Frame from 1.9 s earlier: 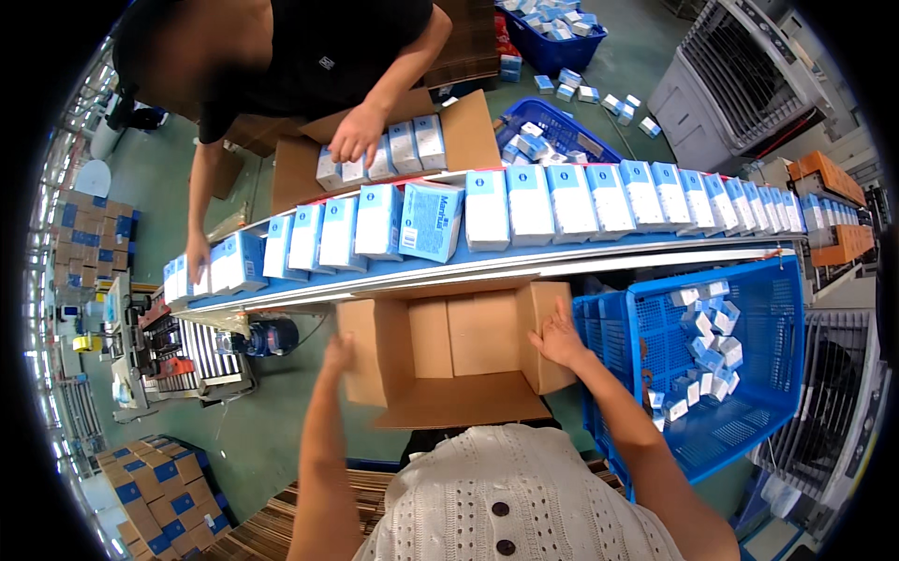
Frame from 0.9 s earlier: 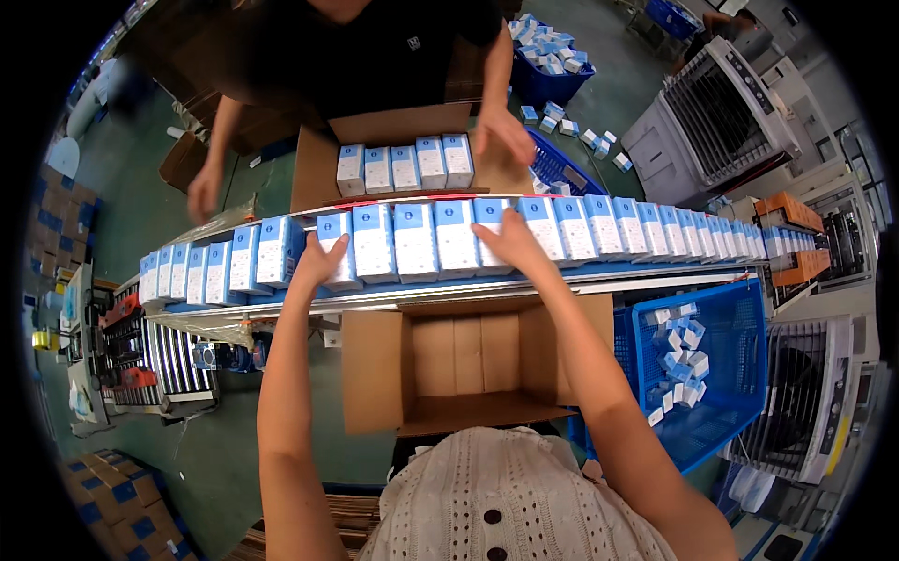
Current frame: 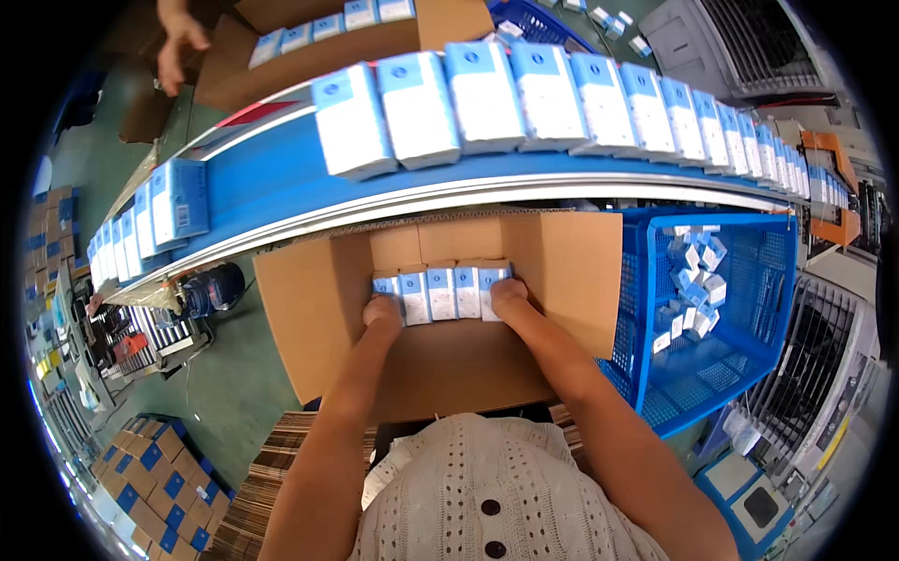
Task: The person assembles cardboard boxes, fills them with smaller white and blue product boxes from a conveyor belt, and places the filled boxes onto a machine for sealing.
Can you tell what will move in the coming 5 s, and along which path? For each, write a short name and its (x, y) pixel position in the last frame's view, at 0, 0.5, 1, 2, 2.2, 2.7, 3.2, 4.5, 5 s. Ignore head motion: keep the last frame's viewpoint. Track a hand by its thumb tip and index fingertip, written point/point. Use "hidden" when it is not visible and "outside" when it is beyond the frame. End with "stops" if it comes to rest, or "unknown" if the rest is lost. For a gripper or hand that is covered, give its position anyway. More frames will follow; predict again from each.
row of white and blue boxes: (681, 123) (681, 123) (592, 103) (464, 210) (442, 293) (437, 253) (439, 237) stops
row of white and blue boxes: hidden hidden (688, 125) (688, 125) (688, 125) (688, 125) (688, 125) (501, 103) (446, 128)
left hand: (393, 306)/(387, 292) (317, 244)/(322, 241) (262, 207)/(255, 163) (352, 252)/(291, 213) (383, 303)/(343, 276) (396, 273)/(388, 267) (384, 202)/(400, 219) (368, 115)/(345, 97) (316, 156)/(256, 128)
right hand: (497, 300)/(498, 297) (567, 174)/(575, 186) (682, 133)/(687, 140) (584, 207)/(620, 183) (508, 295)/(541, 275) (488, 255)/(485, 255) (699, 127)/(699, 138) (610, 92)/(620, 100) (575, 128)/(619, 113)

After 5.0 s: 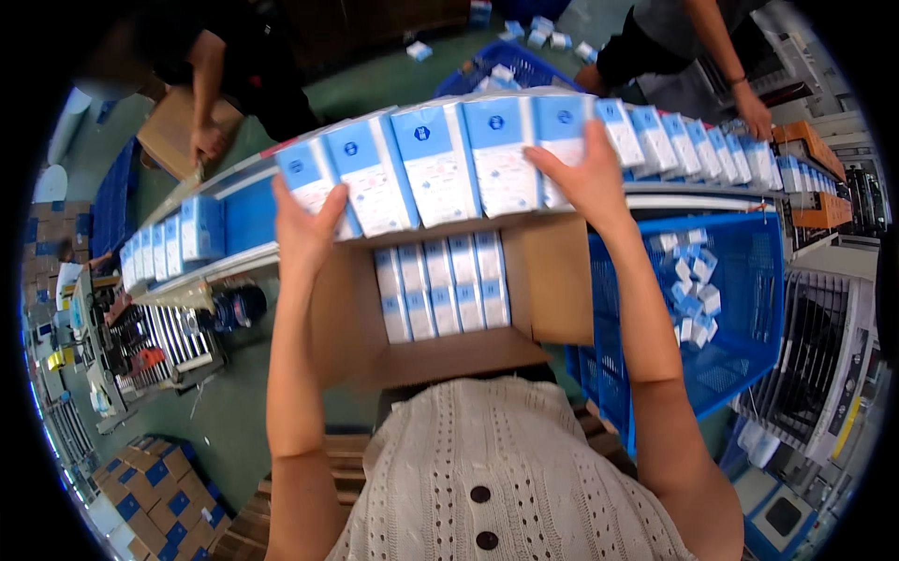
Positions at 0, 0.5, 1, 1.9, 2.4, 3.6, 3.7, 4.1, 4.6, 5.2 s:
row of white and blue boxes: (435, 165) (447, 319) (450, 316) (450, 316) (450, 316) (450, 316) hidden hidden hidden hidden
row of white and blue boxes: (677, 144) (677, 144) (580, 140) (444, 299) (441, 263) stops
row of white and blue boxes: hidden hidden (684, 142) (684, 142) (684, 142) (433, 202) (451, 284) (455, 327) stops
row of white and blue boxes: (173, 244) (173, 244) (173, 244) (173, 244) (173, 244) (173, 244) (173, 244) (173, 244) (185, 254) (202, 246)
left hand: (343, 188)/(294, 166) (396, 317)/(407, 287) (408, 202)/(414, 193) (392, 315)/(349, 284) (397, 292)/(391, 289) (330, 223)/(270, 200) (366, 314)/(309, 286) (252, 278)/(260, 275) (151, 259)/(149, 264) (167, 236)/(165, 246)
right hand: (532, 156)/(569, 140) (504, 323)/(497, 320) (663, 134)/(669, 140) (508, 295)/(533, 262) (486, 281)/(484, 275) (523, 196)/(559, 175) (533, 282)/(562, 248) (542, 297)/(544, 296) (558, 337)/(568, 338) (464, 182)/(486, 195)

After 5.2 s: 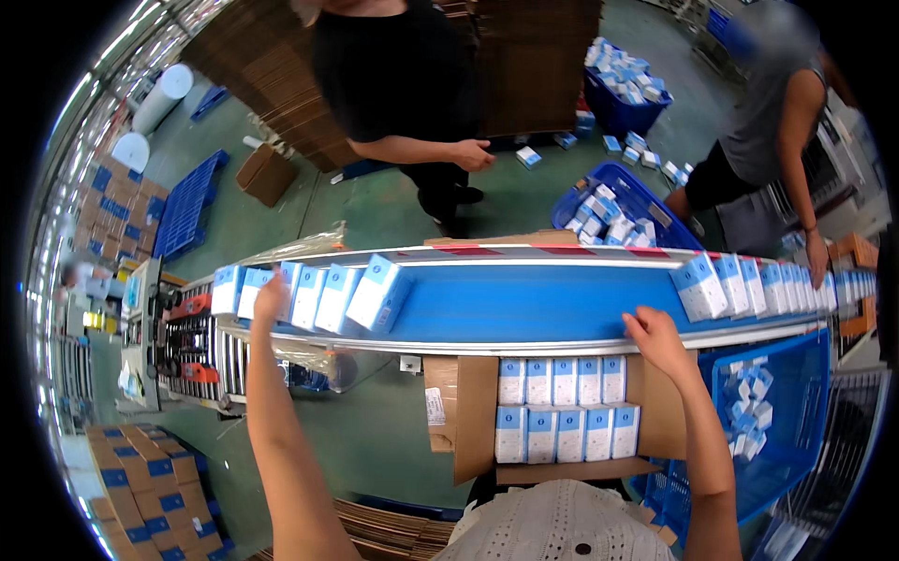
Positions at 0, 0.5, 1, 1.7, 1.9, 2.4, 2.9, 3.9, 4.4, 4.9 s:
brown cardboard carton: (562, 414) (562, 414) (562, 414) (562, 414) (562, 414) (562, 414) (595, 402) (545, 425) (393, 483) (252, 386)
row of white and blue boxes: (320, 297) (632, 291) (551, 289) (575, 382) (583, 384) (610, 385) (610, 385) hidden hidden hidden
left hand: (284, 273)/(274, 280) (556, 290)/(528, 281) (490, 275)/(454, 267) (523, 384)/(496, 360) (511, 396)/(493, 381) (512, 409)/(514, 387) (561, 427)/(525, 395) (442, 429)/(445, 431) (308, 488)/(325, 487) (184, 362)/(182, 360)
right hand: (626, 318)/(640, 331) (688, 267)/(697, 270) (616, 290)/(630, 283) (605, 399)/(621, 392) (620, 399)/(632, 395) (717, 369)/(718, 372) (700, 324)/(688, 328) (636, 385)/(623, 393) (424, 452)/(414, 461) (281, 380)/(279, 377)

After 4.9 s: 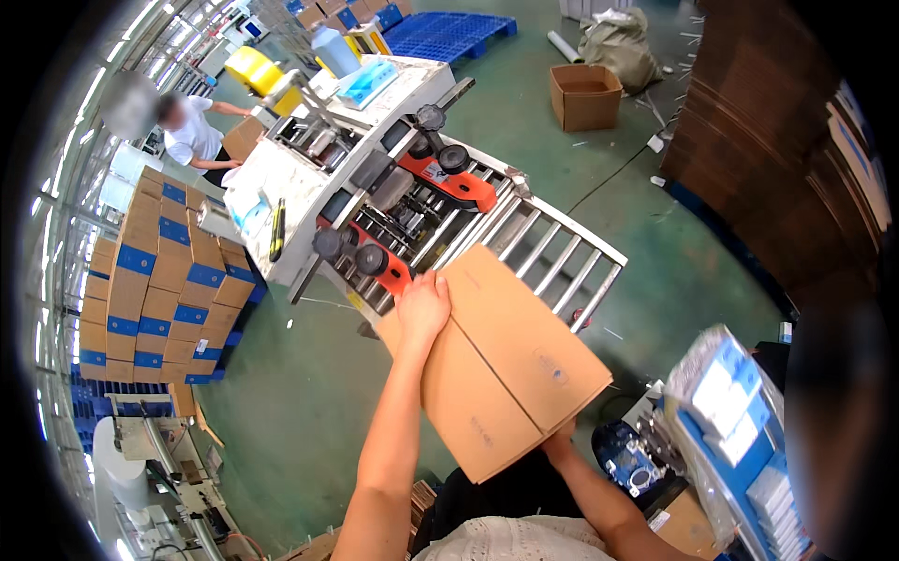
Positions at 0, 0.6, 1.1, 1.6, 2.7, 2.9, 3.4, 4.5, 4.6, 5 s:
brown cardboard carton: (494, 358) (452, 246) hidden hidden hidden hidden hidden hidden hidden hidden
left hand: (443, 276)/(430, 264) (472, 261)/(447, 239) (556, 339)/(564, 317) (561, 459)/(567, 454) unknown
right hand: (564, 399)/(550, 383) (497, 269)/(514, 269) (571, 467)/(573, 468) outside unknown

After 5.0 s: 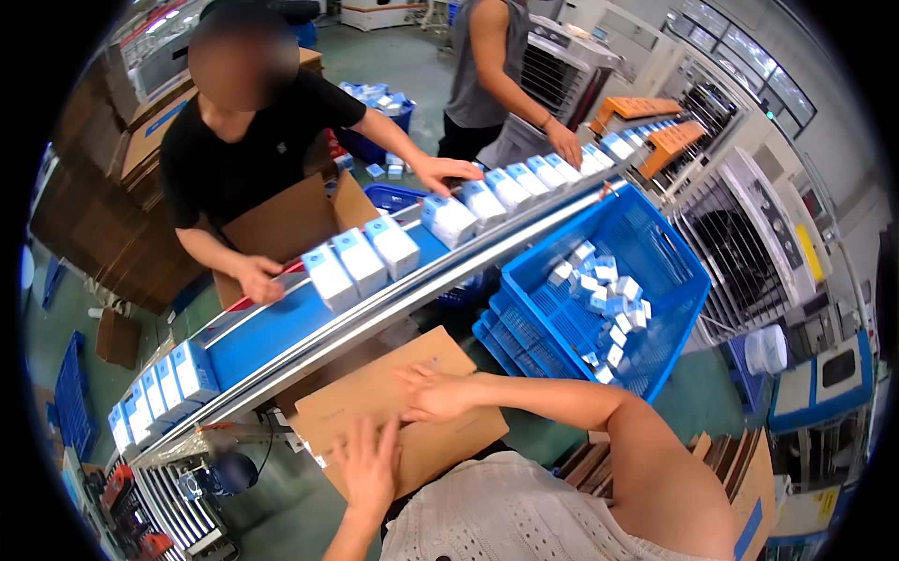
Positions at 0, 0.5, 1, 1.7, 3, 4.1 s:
brown cardboard carton: (400, 414) (302, 461) (364, 407) (367, 414) (381, 418) (381, 418)
row of white and blue boxes: (157, 391) (157, 391) (157, 391) (157, 391) (183, 387) (377, 414)
left hand: (385, 454)/(371, 421) (232, 529)/(245, 511) (297, 450)/(313, 439) (283, 452)/(288, 451) (152, 410)/(160, 412) (360, 429)/(334, 403)
right hand: (392, 401)/(392, 385) (374, 397)/(374, 392) (334, 494)/(333, 482) (432, 369)/(418, 358) (339, 360)/(351, 355) (451, 390)/(452, 386)

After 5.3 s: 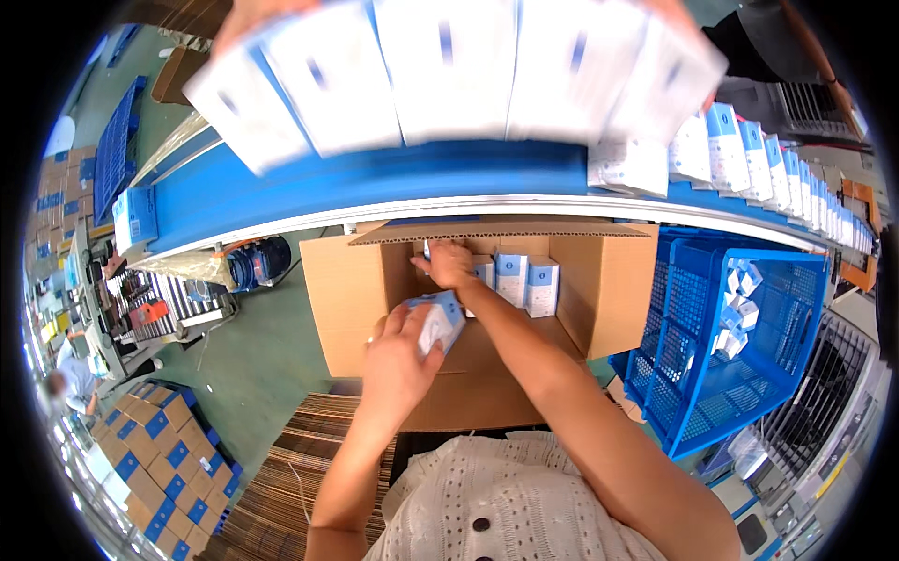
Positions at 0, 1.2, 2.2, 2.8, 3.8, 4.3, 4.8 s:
row of white and blue boxes: (480, 280) (486, 285) (496, 308) stops
row of white and blue boxes: hidden (589, 107) (589, 107) (401, 106) (491, 250) (500, 250) (500, 250)
left hand: (436, 345)/(424, 305) (455, 255)/(456, 238) (421, 251)/(434, 239) (309, 116)/(285, 119) (446, 272)/(433, 261) (432, 292)/(436, 279) (160, 212)/(131, 202)
right hand: (423, 257)/(436, 246) (561, 312)/(563, 309) (574, 287)/(575, 290) (478, 88)/(524, 87) (540, 264)/(542, 258) (554, 284)/(551, 281) (619, 345)/(619, 344)

